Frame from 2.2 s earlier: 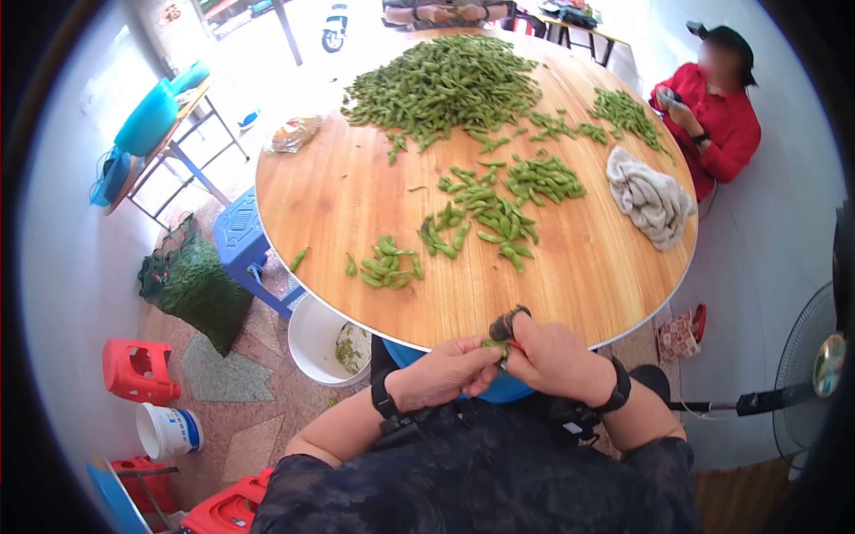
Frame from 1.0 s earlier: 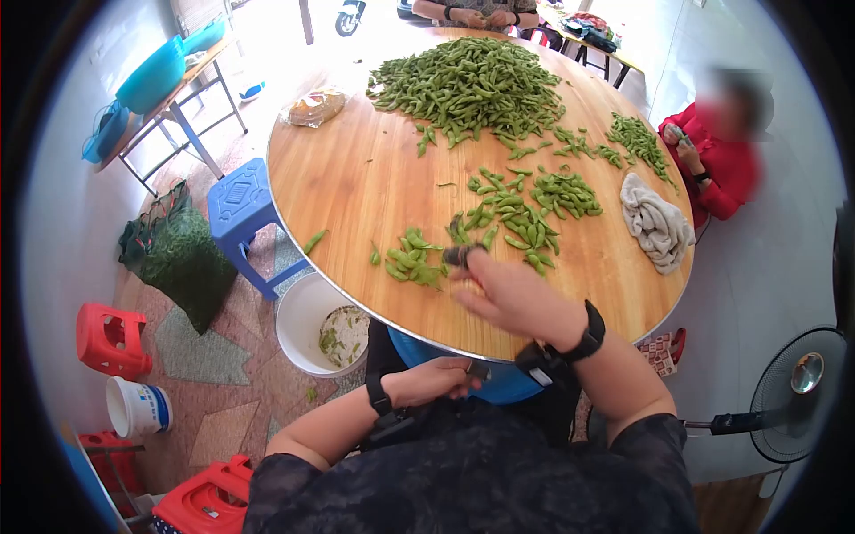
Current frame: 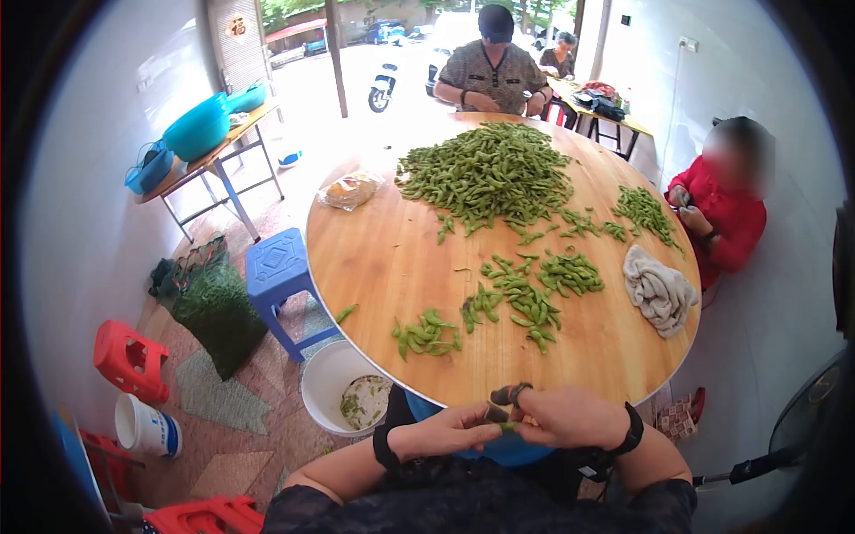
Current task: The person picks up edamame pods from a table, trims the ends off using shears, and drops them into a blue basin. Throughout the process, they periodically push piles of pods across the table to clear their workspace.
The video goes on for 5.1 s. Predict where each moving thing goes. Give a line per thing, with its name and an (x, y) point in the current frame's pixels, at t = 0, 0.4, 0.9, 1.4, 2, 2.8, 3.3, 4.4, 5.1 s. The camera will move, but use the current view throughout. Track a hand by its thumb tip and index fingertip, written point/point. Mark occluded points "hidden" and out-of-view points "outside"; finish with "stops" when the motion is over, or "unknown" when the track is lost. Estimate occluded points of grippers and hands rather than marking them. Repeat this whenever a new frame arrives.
red-handled cutter: hidden hidden (538, 413) (539, 415) (539, 417) (553, 404) hidden (557, 364) (594, 379)
green edamame pod: (506, 427) (523, 423) (520, 407) (529, 421) (522, 413) (534, 408) (502, 431) hidden hidden
green edamame pod: hidden hidden hidden hidden hidden hidden hidden (538, 357) (577, 367)
left hand: (501, 428)/(503, 435) (517, 429)/(511, 444) (515, 414)/(508, 423) (519, 427)/(507, 428) (516, 423)/(504, 429) (515, 423)/(505, 436) (503, 433)/(496, 446) (483, 402)/(490, 382) (501, 428)/(505, 415)
right hand: (521, 426)/(525, 409) (536, 426)/(542, 408) (534, 420)/(541, 418) (533, 423)/(536, 416) (538, 423)/(542, 419) (544, 409)/(544, 407) (511, 424)/(523, 417) (548, 368)/(554, 358) (581, 379)/(580, 372)

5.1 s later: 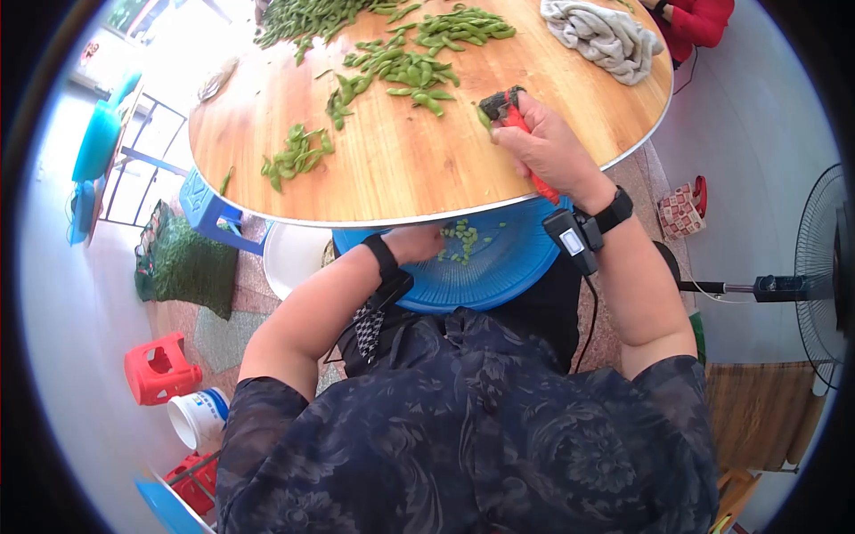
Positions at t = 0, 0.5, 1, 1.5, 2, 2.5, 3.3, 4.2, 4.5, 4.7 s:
red-handled cutter: (518, 129) (516, 128) (519, 127) (518, 124) (512, 129) (461, 153) (454, 147) (473, 184) (457, 163) (449, 154)
green edamame pod: (484, 117) (481, 121) (484, 120) (481, 118) (467, 121) (426, 164) (420, 144) (434, 160) (412, 163) (435, 182)
left hand: (447, 235)/(450, 218) (474, 177)/(477, 159) (452, 285)/(450, 276) (287, 148)/(291, 126) (229, 183)/(226, 167) (413, 177)/(413, 158) (424, 167)/(417, 187) (426, 190)/(419, 200) (434, 171)/(419, 192) (427, 166)/(431, 199)
right hand: (496, 134)/(493, 125) (498, 136)/(494, 124) (497, 136)/(490, 119) (497, 130)/(498, 126) (492, 135)/(486, 119) (444, 169)/(444, 136) (443, 156)/(444, 162) (446, 157)/(426, 162) (433, 165)/(445, 158) (436, 161)/(456, 160)

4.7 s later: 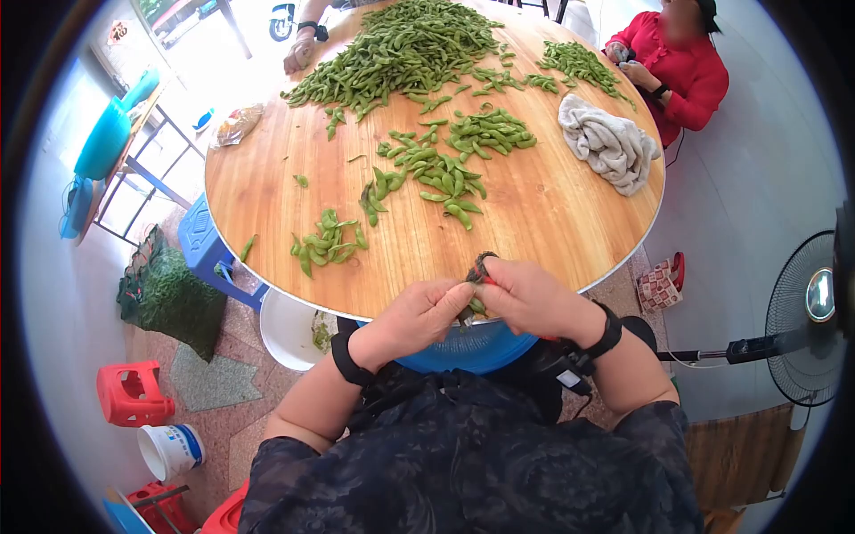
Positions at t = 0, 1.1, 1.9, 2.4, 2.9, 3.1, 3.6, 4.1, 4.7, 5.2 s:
red-handled cutter: (489, 282) hidden hidden (481, 252) (498, 247) (498, 225) (517, 232) (480, 270) (486, 279) (491, 303)
green edamame pod: (476, 306) (447, 283) (356, 267) stops
green edamame pod: hidden hidden hidden (451, 262) (454, 258) (443, 248) (437, 251) (448, 261) (460, 278) (462, 298)
left hand: (469, 290)/(467, 314) (445, 304)/(447, 318) (454, 389)/(451, 382) (464, 281)/(469, 282) (453, 275)/(455, 292) (444, 267)/(447, 285) (436, 270)/(438, 285) (445, 278)/(438, 291) (457, 300)/(438, 307) (459, 322)/(449, 334)
right hand: (479, 288)/(493, 286) (466, 288)/(471, 270) (466, 214)/(466, 207) (456, 257)/(478, 242) (472, 253)/(481, 237) (488, 233)/(484, 217) (506, 237)/(499, 216) (475, 278)/(476, 285) (478, 287)/(482, 292) (486, 313)/(480, 314)

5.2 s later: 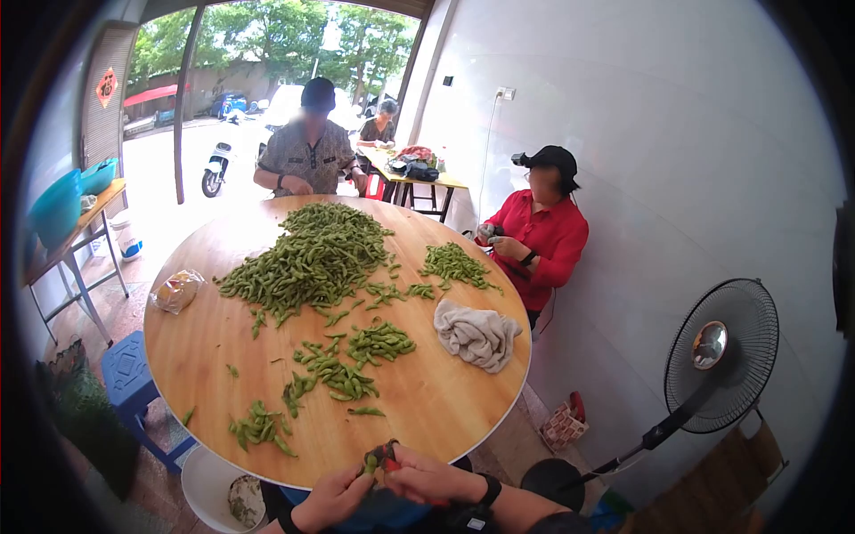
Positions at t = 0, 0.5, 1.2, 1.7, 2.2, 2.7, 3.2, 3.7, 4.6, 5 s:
red-handled cutter: (391, 466) (393, 460) (406, 485) hidden hidden hidden (352, 469) (366, 487) (392, 478) (386, 445)
green edamame pod: (370, 465) (371, 462) (380, 475) (381, 479) (383, 483) (377, 498) (342, 482) (357, 501) (374, 489) (365, 459)
left hand: (371, 481)/(365, 490) (371, 476)/(361, 486) (374, 489)/(368, 503) (388, 482)/(376, 488) (380, 482)/(386, 497) (382, 498)/(384, 515) (356, 523)/(356, 525) (354, 502)/(360, 508) (359, 498)/(360, 488) (353, 532)/(343, 531)
right hand: (389, 473)/(386, 474) (391, 467)/(384, 467) (392, 478)/(380, 479) (386, 487)/(391, 476) (389, 479)/(391, 468) (387, 501)/(385, 489) (350, 480)/(347, 469) (362, 495)/(366, 484) (388, 485)/(389, 476) (379, 454)/(369, 444)

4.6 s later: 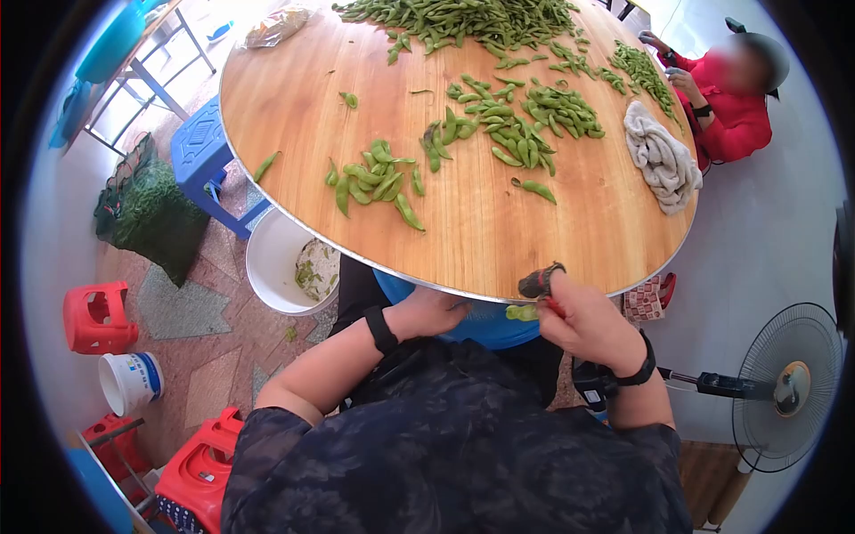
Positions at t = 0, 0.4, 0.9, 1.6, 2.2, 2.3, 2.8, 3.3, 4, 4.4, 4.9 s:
red-handled cutter: (553, 306) (568, 256) (532, 147) (555, 210) (553, 263) (555, 263) (546, 280) (558, 320) hidden hidden hidden
green edamame pod: (522, 312) (528, 265) hidden hidden hidden hidden hidden hidden hidden hidden hidden
green edamame pod: (534, 188) (534, 188) (534, 188) (507, 209) (507, 240) (512, 244) (509, 265) (512, 280) hidden hidden (513, 286)
left hand: (475, 305)/(478, 291) (445, 347)/(431, 341) (455, 367)/(457, 349) (505, 229)/(516, 214) (514, 250)/(517, 257) (520, 256)/(516, 268) (525, 283)/(499, 291) (525, 288)/(517, 301) (531, 292)/(510, 299) (540, 286)/(524, 307) (528, 286)/(526, 307)
right hand: (545, 313)/(550, 301) (554, 265)/(542, 245) (523, 153)/(541, 147) (529, 212)/(526, 200) (547, 266)/(544, 262) (552, 267)/(539, 251) (542, 288)/(543, 278) (541, 289)/(529, 287) (538, 295)/(547, 279) (551, 289)/(556, 274) (547, 292)/(548, 276)

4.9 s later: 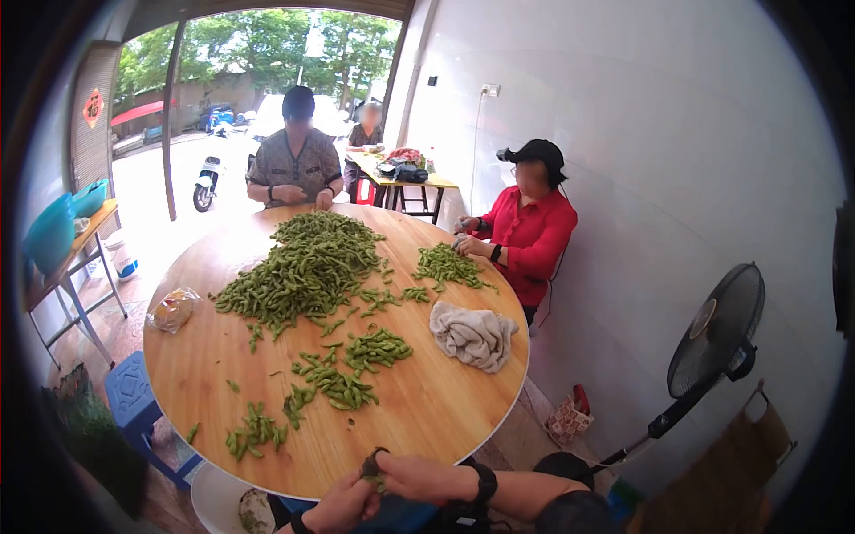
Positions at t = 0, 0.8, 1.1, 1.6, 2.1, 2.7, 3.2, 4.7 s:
green edamame pod: (377, 483) (383, 478) (374, 481) (358, 486) (261, 460) stops
green edamame pod: hidden hidden hidden hidden (285, 414) (331, 446) (380, 474) (372, 469)
left hand: (374, 480)/(379, 492) (386, 477)/(391, 482) (380, 486)/(389, 476) (345, 512)/(352, 513) (357, 494)/(358, 476) (314, 458)/(344, 483) (371, 480)/(379, 489) (367, 481)/(361, 485)
right hand: (383, 479)/(382, 469) (394, 477)/(393, 465) (380, 493)/(375, 480) (359, 475)/(353, 463) (289, 417)/(295, 406) (358, 460)/(356, 447) (393, 474)/(388, 460) (388, 477)/(373, 472)

